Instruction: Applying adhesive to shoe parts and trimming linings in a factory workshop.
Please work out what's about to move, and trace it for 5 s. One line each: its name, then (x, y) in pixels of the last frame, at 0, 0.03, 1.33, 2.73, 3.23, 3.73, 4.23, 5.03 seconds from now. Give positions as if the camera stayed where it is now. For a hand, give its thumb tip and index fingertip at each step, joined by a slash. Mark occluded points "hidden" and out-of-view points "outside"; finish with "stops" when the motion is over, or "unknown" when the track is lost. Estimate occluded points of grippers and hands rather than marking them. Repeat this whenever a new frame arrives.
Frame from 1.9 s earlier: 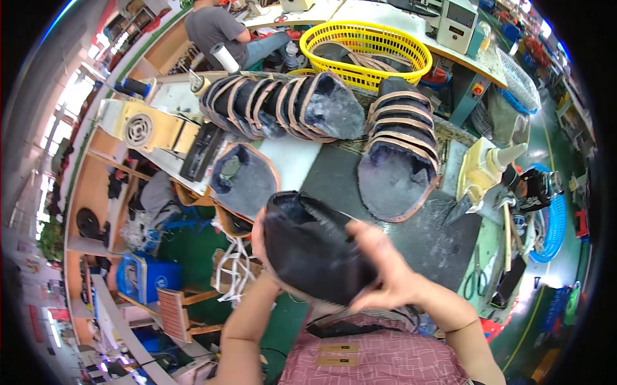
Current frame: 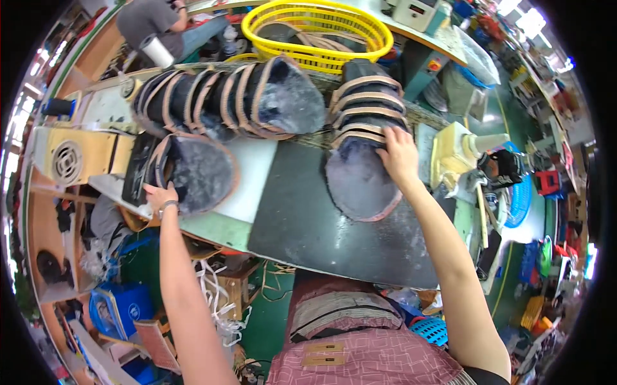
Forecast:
fur-lined black boot upper: (363, 175) (362, 174) (343, 230) (340, 224) (354, 228) (351, 232) (351, 235) (355, 231)
black-handled glue brush: (441, 193) (441, 193) (441, 193) (441, 193) (472, 174) (457, 198) (396, 252) (418, 233)
left hand: (169, 183)/(147, 187) (170, 181)/(144, 182) (343, 233)/(336, 228) (374, 244)/(374, 223) (387, 230)/(381, 231) (388, 230)/(384, 227) (382, 228)/(378, 221) (384, 223)/(381, 217)
right hand: (383, 149)/(386, 130) (383, 145)/(385, 128) (377, 230)/(375, 222) (406, 231)/(403, 220) (467, 176)/(468, 175) (464, 194)/(461, 198) (392, 253)/(400, 247) (414, 235)/(422, 230)

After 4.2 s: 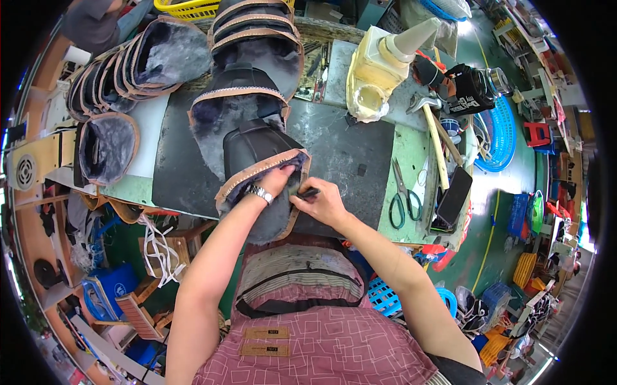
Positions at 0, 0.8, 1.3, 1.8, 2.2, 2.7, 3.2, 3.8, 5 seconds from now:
fur-lined black boot upper: (262, 178) (268, 173) (259, 186) (255, 184) (251, 177) (247, 182) (249, 185) (260, 188) (280, 171)
black-handled glue brush: (308, 194) (335, 171) (376, 91) (352, 112) (352, 112) (352, 112) (352, 112) (358, 113) (273, 200)
left hand: (291, 167)/(291, 160) (294, 161)/(295, 155) (234, 149)/(244, 129) (251, 207)/(247, 192) (233, 204)/(231, 199) (231, 190)/(228, 180) (235, 189)/(232, 188) (257, 205)/(249, 190) (262, 176)/(260, 174)
right hand: (297, 196)/(307, 188) (323, 172)/(332, 165) (377, 92)/(387, 86) (278, 212)/(271, 196) (264, 232)/(252, 206) (251, 207)/(248, 196) (246, 240)/(244, 213) (375, 103)/(396, 84) (270, 222)/(274, 212)

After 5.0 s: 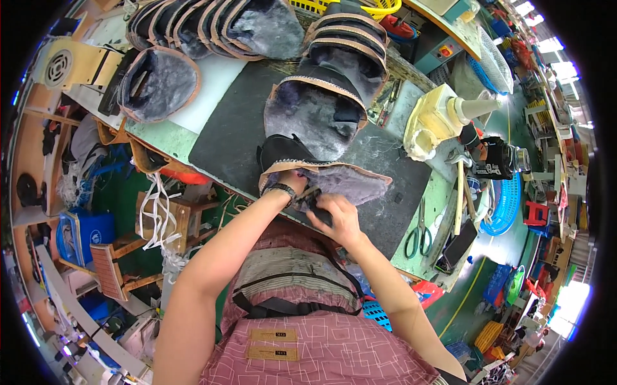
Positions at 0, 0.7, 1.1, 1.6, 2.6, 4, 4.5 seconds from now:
fur-lined black boot upper: (318, 176) (330, 160) (165, 89) (177, 82) stops
fur-lined black boot upper: (313, 112) (313, 112) (313, 112) (278, 131) (283, 140) (289, 142) (299, 160)
black-handled glue brush: (311, 199) (438, 144) (433, 142) (418, 145) (418, 145) (441, 161) (377, 184)
left hand: (304, 175)/(300, 172) (286, 159)/(285, 131) (139, 85)/(128, 70) (324, 178)/(305, 152) (268, 146)/(270, 139) (300, 174)/(310, 157) (330, 155)/(325, 149)
right hand: (311, 218)/(321, 210) (441, 141)/(442, 149) (440, 144)/(453, 142) (336, 127)/(339, 109) (316, 162)/(318, 157) (455, 154)/(450, 163) (369, 179)/(377, 178)

